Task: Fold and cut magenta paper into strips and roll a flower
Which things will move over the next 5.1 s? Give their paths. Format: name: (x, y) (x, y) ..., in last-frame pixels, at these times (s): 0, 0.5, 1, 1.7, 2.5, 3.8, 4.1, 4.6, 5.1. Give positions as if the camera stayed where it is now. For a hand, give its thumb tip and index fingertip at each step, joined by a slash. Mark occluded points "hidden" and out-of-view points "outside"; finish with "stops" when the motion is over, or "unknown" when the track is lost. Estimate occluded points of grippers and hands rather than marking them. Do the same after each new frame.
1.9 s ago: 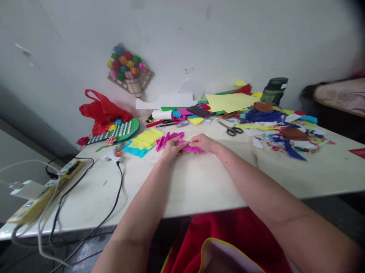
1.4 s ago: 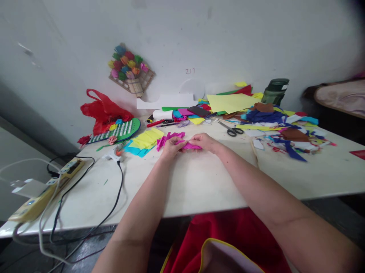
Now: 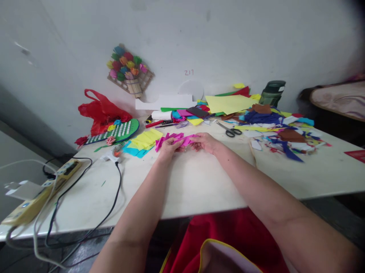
folded magenta paper strip: (186, 141) (186, 141) (186, 143) (187, 142) (186, 143) (188, 147) (188, 148) stops
left hand: (184, 141)/(182, 143) (186, 144)/(185, 143) (184, 144)/(183, 141) (182, 144)/(183, 141) (180, 142)/(184, 142) (186, 150)/(188, 144) (182, 153)/(185, 146) (185, 139)/(181, 147) (190, 144)/(183, 151)
right hand: (190, 139)/(190, 140) (189, 142)/(190, 141) (190, 143)/(188, 140) (192, 142)/(189, 139) (194, 140)/(190, 140) (191, 142)/(190, 140) (191, 143)/(189, 141) (188, 144)/(186, 141) (194, 129)/(192, 140)

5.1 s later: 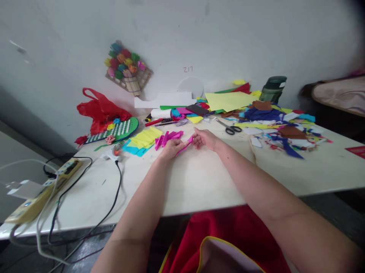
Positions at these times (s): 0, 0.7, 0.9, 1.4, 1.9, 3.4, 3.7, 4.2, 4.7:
right hand: (193, 127)/(191, 139) (187, 140)/(193, 143) (188, 137)/(193, 142) (192, 140)/(189, 139) (187, 136)/(190, 144) (187, 134)/(189, 141) (185, 138)/(189, 141) (187, 136)/(191, 139) (189, 136)/(192, 139)

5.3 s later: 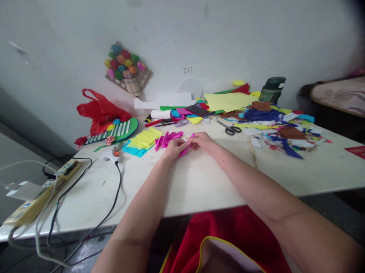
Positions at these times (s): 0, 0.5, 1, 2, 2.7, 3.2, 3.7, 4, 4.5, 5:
folded magenta paper strip: (188, 145) (188, 147) (187, 144) (179, 138) (180, 140) (179, 140) (179, 138) (180, 139) (182, 139) (185, 141)
left hand: (191, 143)/(186, 147) (192, 145)/(187, 148) (190, 143)/(187, 147) (182, 137)/(181, 141) (180, 137)/(180, 141) (179, 138)/(180, 141) (182, 137)/(181, 141) (177, 135)/(177, 142) (175, 134)/(175, 140) (184, 138)/(181, 143)
right hand: (186, 138)/(189, 142) (186, 138)/(191, 143) (190, 130)/(189, 141) (182, 144)/(186, 148) (187, 144)/(186, 148) (186, 147)/(186, 148) (182, 142)/(186, 147) stops

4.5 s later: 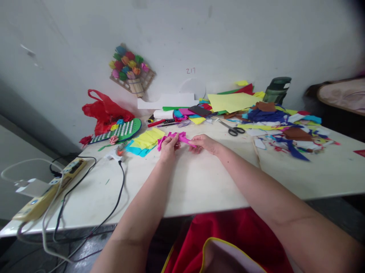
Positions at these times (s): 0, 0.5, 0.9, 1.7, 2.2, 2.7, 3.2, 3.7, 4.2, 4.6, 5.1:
folded magenta paper strip: (184, 140) (188, 141) (188, 144) (187, 136) (190, 136) (190, 136) (197, 126) (192, 133) (192, 133) (187, 136) (187, 139)
folded magenta paper strip: hidden hidden hidden hidden hidden (175, 140) (183, 135) (186, 139) (185, 138) (182, 139) (181, 139)
left hand: (178, 134)/(177, 141) (187, 138)/(183, 143) (184, 136)/(183, 142) (187, 137)/(186, 138) (177, 138)/(176, 138) (172, 140)/(166, 144) (177, 140)/(177, 140) (182, 141)/(182, 141) (180, 136)/(176, 134) (181, 138)/(183, 138) (185, 141)/(182, 137)
right hand: (187, 143)/(191, 147) (185, 143)/(189, 147) (184, 143)/(188, 147) (189, 138)/(189, 142) (191, 138)/(192, 143) (191, 139)/(192, 143) (198, 129)/(199, 132) (196, 137)/(196, 138) (192, 138)/(194, 139) (190, 140)/(190, 142) (190, 142)/(191, 145)

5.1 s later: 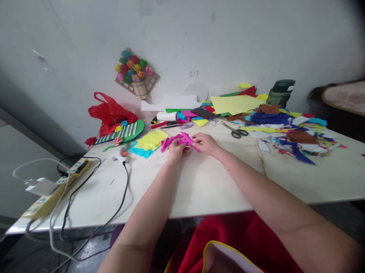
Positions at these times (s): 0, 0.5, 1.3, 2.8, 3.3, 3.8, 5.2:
folded magenta paper strip: (184, 140) (182, 139) (186, 144) (189, 147) (189, 147) (190, 149) hidden
left hand: (188, 143)/(185, 139) (185, 142)/(180, 135) (186, 144)/(182, 136) (188, 144)/(190, 144) stops

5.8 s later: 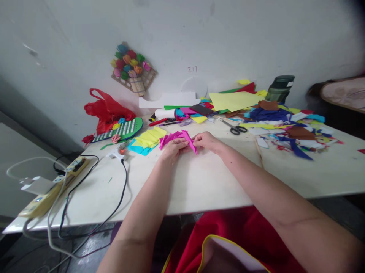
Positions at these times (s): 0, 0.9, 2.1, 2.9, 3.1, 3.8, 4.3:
left hand: (189, 143)/(190, 141) (190, 144)/(190, 141) (196, 144)/(195, 140) (195, 144)/(191, 147) (196, 145)/(192, 148) (195, 147)/(191, 149) (195, 141)/(192, 147)
right hand: (192, 145)/(194, 146) (192, 142)/(193, 141) (190, 133)/(198, 139) (190, 134)/(197, 139) (191, 134)/(197, 139) (189, 141)/(196, 143) (189, 136)/(194, 142)

